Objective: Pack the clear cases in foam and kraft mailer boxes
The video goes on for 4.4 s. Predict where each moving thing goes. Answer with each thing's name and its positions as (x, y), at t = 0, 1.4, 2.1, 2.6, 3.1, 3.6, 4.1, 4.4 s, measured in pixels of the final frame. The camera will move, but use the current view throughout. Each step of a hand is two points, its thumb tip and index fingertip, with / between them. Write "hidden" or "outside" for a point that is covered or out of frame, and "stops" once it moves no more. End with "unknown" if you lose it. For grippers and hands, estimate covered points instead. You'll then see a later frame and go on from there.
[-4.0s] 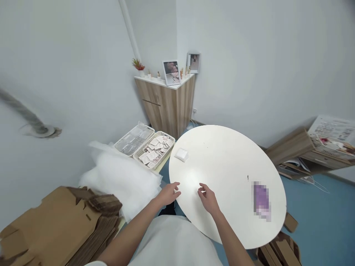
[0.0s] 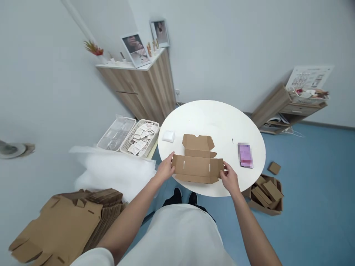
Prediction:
kraft mailer box: (197, 160) (208, 155) (209, 154) (207, 154) (206, 155) stops
left hand: (173, 167)/(174, 152) (194, 169)/(197, 171) (198, 169)/(204, 152) (199, 168)/(205, 153) (186, 167)/(183, 161) (191, 162)/(188, 160) stops
right hand: (222, 171)/(222, 161) (219, 151)/(221, 147) (222, 154)/(219, 151) (212, 173)/(211, 154) (212, 173)/(210, 154) (210, 173)/(209, 155) (208, 175)/(206, 155) (207, 177)/(205, 155)

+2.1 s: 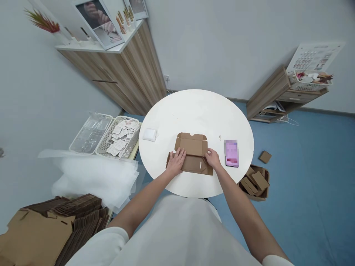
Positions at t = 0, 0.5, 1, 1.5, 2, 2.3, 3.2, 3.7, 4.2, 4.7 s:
kraft mailer box: (191, 155) (190, 155) (189, 156) (188, 156) (186, 156) (186, 157) (184, 157) (185, 158) stops
left hand: (181, 171)/(187, 153) (181, 170)/(188, 154) (168, 169)/(165, 162) (173, 164)/(170, 161) (175, 166)/(172, 162) (174, 165)/(172, 163) (176, 177)/(174, 155) (174, 179)/(175, 156) (174, 181)/(176, 157) (175, 182)/(176, 160)
right hand: (206, 155)/(203, 151) (195, 175)/(194, 155) (195, 175)/(193, 155) (193, 175)/(192, 155) (191, 176)/(189, 156) (190, 179)/(189, 156) (188, 181)/(187, 157) (199, 171)/(210, 163) (193, 169)/(195, 167) (195, 173)/(196, 173)

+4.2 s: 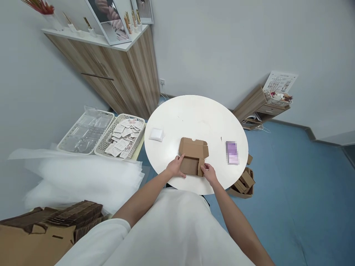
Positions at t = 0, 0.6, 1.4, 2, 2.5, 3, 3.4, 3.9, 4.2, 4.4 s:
white foam-wrapped case: (156, 134) (156, 134) (156, 134) (156, 134) (156, 134) (156, 134) (157, 135) (162, 139) (183, 145) (201, 151)
kraft mailer box: (192, 157) (193, 160) (192, 158) (199, 152) (199, 150) stops
left hand: (186, 179)/(184, 156) (187, 180)/(185, 159) (187, 174)/(178, 157) (196, 168)/(191, 159) (192, 164)/(187, 156) (162, 147)/(158, 143) (153, 137)/(150, 133) (159, 142)/(157, 139) (179, 150)/(177, 146) (196, 156)/(194, 151)
right hand: (202, 166)/(202, 165) (203, 170)/(203, 171) (204, 171)/(203, 164) (210, 166)/(211, 156) (209, 163)/(212, 156) (183, 152)/(186, 142) (161, 139)/(168, 135) (167, 142)/(169, 139) (189, 151)/(190, 146) (205, 158)/(206, 152)

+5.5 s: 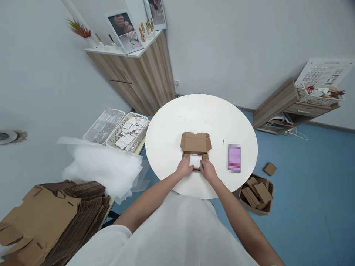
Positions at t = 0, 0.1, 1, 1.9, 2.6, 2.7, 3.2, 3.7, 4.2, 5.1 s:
kraft mailer box: (196, 151) (196, 151) (195, 151) (194, 157) (194, 163) (195, 162) (194, 162) (195, 162) stops
left hand: (192, 166)/(192, 163) (191, 163)/(192, 159) (182, 139)/(185, 144) (173, 144)/(184, 150) (183, 166)/(178, 159) (183, 166)/(178, 160) (183, 172)/(182, 162) (187, 171)/(185, 159) (185, 164)/(184, 164) (184, 161)/(187, 154)
right hand: (202, 168)/(200, 164) (203, 166)/(200, 162) (205, 156)/(209, 153) (214, 158)/(207, 151) (206, 168)/(208, 163) (206, 169)/(207, 164) (205, 174)/(208, 166) (208, 172)/(210, 162) (211, 163)/(208, 164) (211, 159)/(211, 168)

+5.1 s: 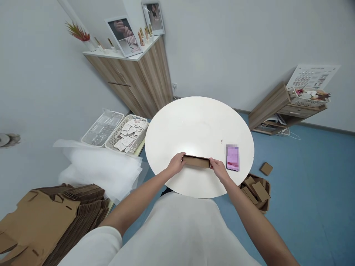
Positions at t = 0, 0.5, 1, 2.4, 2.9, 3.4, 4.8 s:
kraft mailer box: (197, 162) (196, 162) (196, 162) (198, 176) (228, 188) hidden (263, 199)
left hand: (185, 161)/(187, 155) (185, 162)/(187, 156) (185, 161)/(184, 155) (185, 176)/(185, 166) (238, 194)/(237, 177) unknown
right hand: (211, 158)/(211, 167) (211, 160)/(208, 159) (208, 164)/(208, 158) (201, 184)/(207, 177) (256, 207)/(263, 201) unknown

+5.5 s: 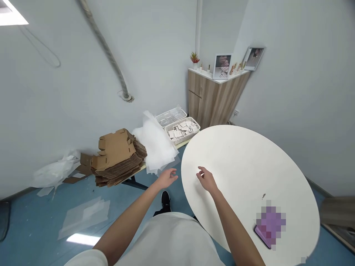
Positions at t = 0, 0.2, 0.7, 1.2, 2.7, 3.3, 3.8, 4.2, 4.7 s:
white press-on nail card: hidden hidden hidden (173, 135) (188, 156) (216, 199) (218, 195) (218, 191) (223, 194)
left hand: (178, 176)/(177, 170) (171, 165)/(171, 160) (160, 147)/(162, 144) (172, 134)/(173, 133) (186, 153)/(189, 152) (213, 195)/(215, 192) (212, 191)/(216, 194) (213, 188)/(214, 191) (215, 188)/(213, 192)
right hand: (199, 174)/(198, 167) (185, 163)/(185, 159) (174, 150)/(174, 148) (175, 138)/(177, 135) (183, 159)/(188, 157) (211, 207)/(216, 199) (216, 209)/(220, 201) (222, 200)/(223, 196) (232, 197)/(231, 195)

